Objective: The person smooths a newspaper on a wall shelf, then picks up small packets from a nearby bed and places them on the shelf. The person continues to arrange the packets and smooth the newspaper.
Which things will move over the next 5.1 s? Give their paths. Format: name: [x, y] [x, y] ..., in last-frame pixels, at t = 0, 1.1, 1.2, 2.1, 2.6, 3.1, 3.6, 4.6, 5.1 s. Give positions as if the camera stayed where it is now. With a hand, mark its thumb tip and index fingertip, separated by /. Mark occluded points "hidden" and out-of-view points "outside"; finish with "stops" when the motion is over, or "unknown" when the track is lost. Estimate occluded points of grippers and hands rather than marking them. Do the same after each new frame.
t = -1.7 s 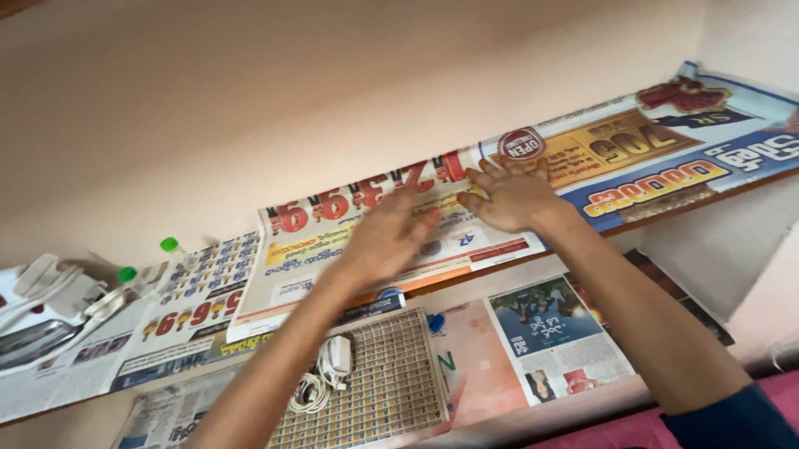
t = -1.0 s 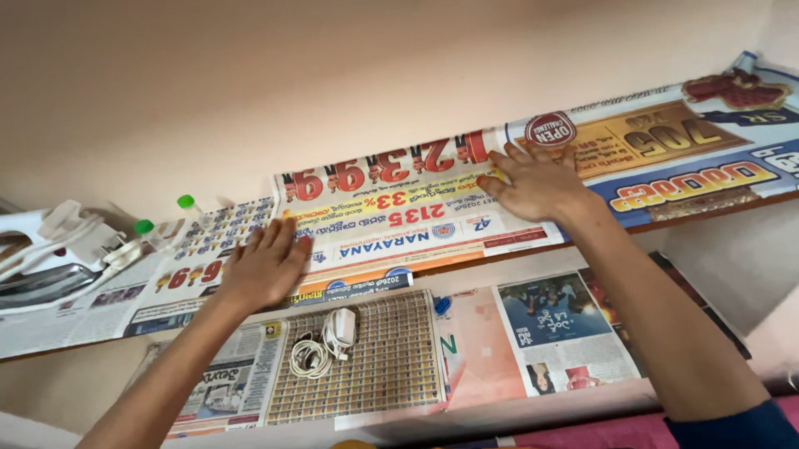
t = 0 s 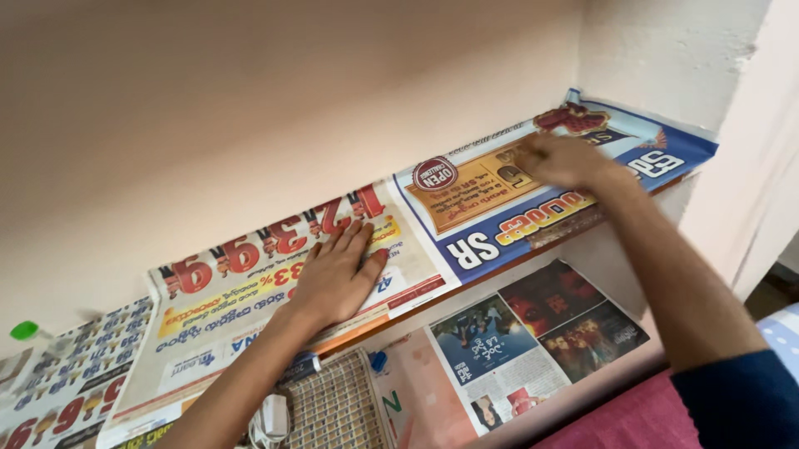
left hand: [380, 254]/[366, 223] [422, 237]/[400, 228] [421, 236]/[401, 224] [454, 240]/[400, 217] [553, 207]/[513, 172] [549, 212]/[508, 182] [551, 216]/[515, 179] [438, 209]/[421, 177] [321, 263]/[314, 231]
right hand: [517, 163]/[524, 152] [620, 164]/[614, 162] [618, 164]/[613, 162] [652, 168]/[638, 163] [621, 168]/[623, 158] [550, 158]/[561, 134] [470, 191]/[444, 177] [449, 160]/[451, 174] [434, 210]/[433, 175]

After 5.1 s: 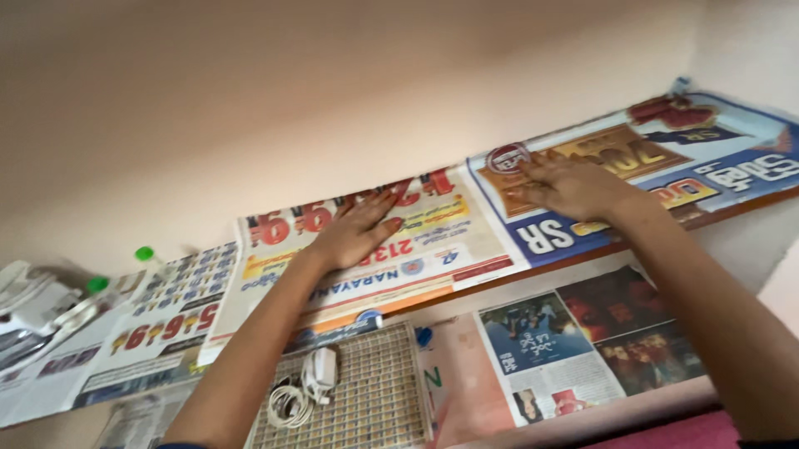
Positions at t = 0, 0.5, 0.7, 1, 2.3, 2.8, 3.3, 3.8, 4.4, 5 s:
newspaper sheet with red numerals and blue-gold advert: [489, 212] [491, 213] [492, 212] [497, 205] [491, 212] [483, 214] [489, 215] [490, 216] [464, 203] [464, 203]
left hand: [398, 221]/[396, 193] [374, 229]/[371, 204] [357, 228]/[345, 205] [291, 237]/[275, 221] [358, 275]/[349, 248] [359, 280]/[340, 253] [477, 305]/[473, 257] [481, 298]/[480, 252] [613, 384]/[625, 330] outside
right hand: [516, 193]/[522, 161] [387, 252]/[387, 222] [380, 253]/[380, 222] [380, 251]/[383, 218] [388, 268]/[389, 243] [570, 198]/[568, 189] [707, 204]/[761, 175] [724, 199]/[766, 172] [743, 325]/outside outside

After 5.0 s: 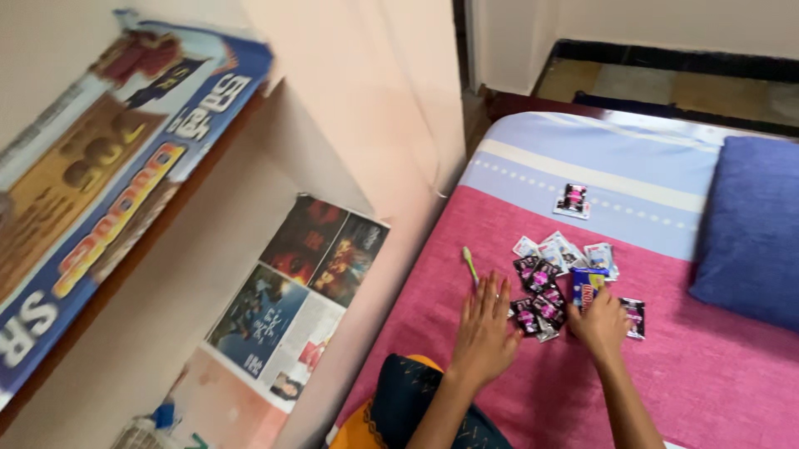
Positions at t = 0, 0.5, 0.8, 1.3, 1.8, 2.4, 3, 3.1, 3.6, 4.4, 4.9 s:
newspaper sheet with red numerals and blue-gold advert: [25, 268] [25, 268] [25, 268] [25, 268] [25, 268] [25, 268] [25, 268] [25, 268] outside outside outside
blue Diamond packet: [587, 289] [577, 293] [518, 251] [51, 122] [111, 121] [78, 110] [112, 88] [115, 89] [79, 107] [90, 97] [119, 82]
left hand: [522, 333]/[503, 278] [541, 347]/[523, 295] [515, 345]/[488, 283] [112, 159]/[95, 130] [131, 134]/[135, 132] [88, 125]/[75, 138] [140, 122]/[132, 119] [141, 124]/[131, 120] [100, 352]/[47, 315] [59, 335]/[56, 360] [68, 310]/[66, 343]
right hand: [569, 303]/[602, 285] [572, 293]/[580, 294] [511, 264]/[507, 248] [167, 100]/[206, 19] [150, 128]/[165, 96] [135, 135]/[161, 92] [155, 138]/[153, 119] [150, 137]/[151, 120] [150, 114]/[149, 100] [87, 144]/[106, 90] [113, 151]/[144, 121]

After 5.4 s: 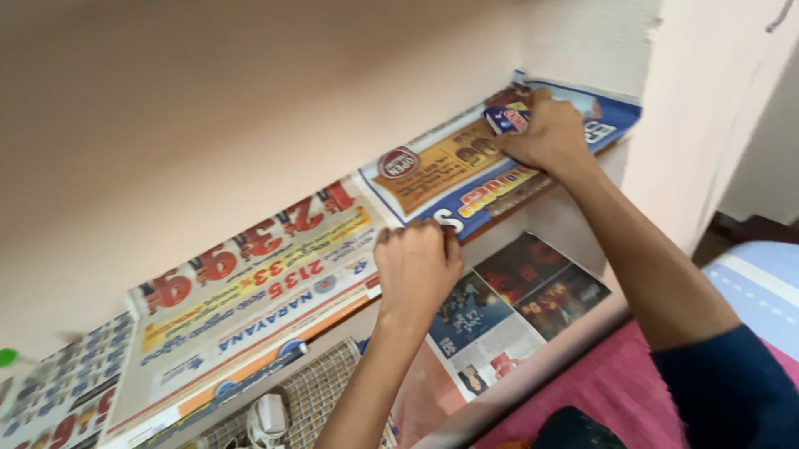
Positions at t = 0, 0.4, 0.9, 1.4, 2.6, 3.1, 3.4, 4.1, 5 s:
newspaper sheet with red numerals and blue-gold advert: [385, 215] [411, 211] [411, 211] [411, 211] [399, 216] [398, 216] [400, 214] [391, 215] [387, 215]
blue Diamond packet: [517, 120] [701, 272] [752, 405] hidden hidden hidden hidden hidden hidden
left hand: [450, 232]/[437, 241] [637, 312]/[643, 266] [681, 385]/[702, 338] [463, 293]/[458, 264] [364, 313]/[379, 281] [381, 296]/[374, 298] [387, 262]/[368, 287] [470, 197]/[444, 166] [467, 192]/[444, 187]
right hand: [497, 142]/[538, 100] [753, 313]/[758, 294] [736, 423]/[761, 413] [649, 190]/[671, 176] [616, 135]/[658, 85] [521, 146]/[540, 104] [481, 166]/[501, 116] [478, 169]/[500, 122] [485, 152]/[504, 116]

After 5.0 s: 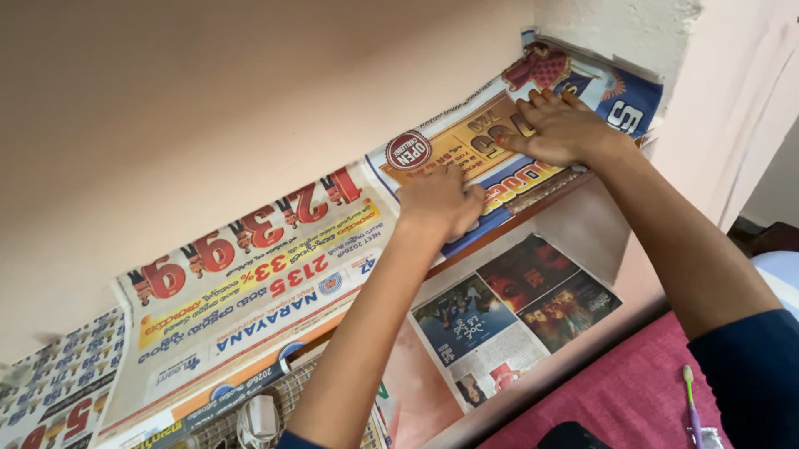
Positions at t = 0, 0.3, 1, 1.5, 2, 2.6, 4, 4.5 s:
left hand: [479, 184]/[454, 177] [505, 157]/[469, 158] [516, 150]/[480, 127] [529, 149]/[495, 123] [533, 149]/[493, 125] [540, 153]/[490, 125] stops
right hand: [500, 142]/[522, 102] [499, 134]/[520, 95] [504, 120]/[526, 84] [506, 121]/[525, 91] [502, 115]/[521, 96] [518, 123]/[538, 98] [519, 115]/[522, 89] [510, 113]/[523, 104]

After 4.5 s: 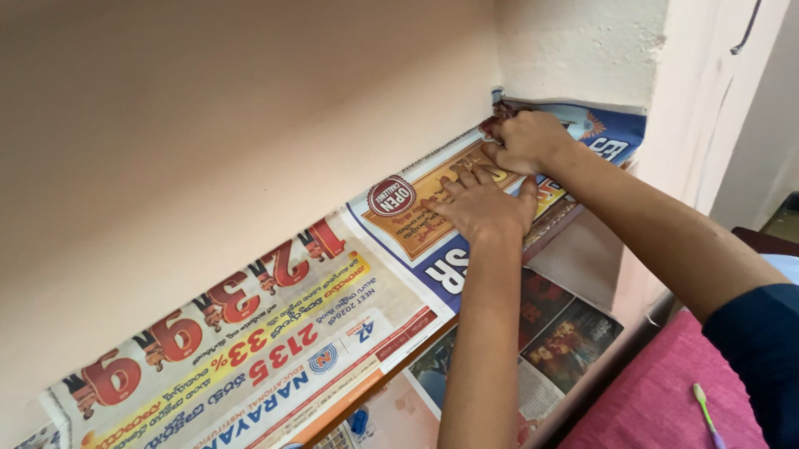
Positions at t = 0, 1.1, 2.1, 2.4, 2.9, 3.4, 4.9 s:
newspaper sheet with red numerals and blue-gold advert: [393, 258] [391, 256] [387, 258] [390, 259] [381, 263] [381, 266] [376, 271]
left hand: [529, 183]/[474, 166] [529, 184]/[473, 164] [523, 183]/[471, 162] [518, 187]/[474, 161] [447, 195]/[423, 175] [335, 275]/[303, 255] [170, 408]/[122, 404]
right hand: [488, 149]/[498, 139] [505, 157]/[517, 128] [553, 142]/[549, 142] [503, 136]/[499, 138] [452, 181]/[456, 166] [444, 202]/[446, 171] [253, 326]/[276, 288]

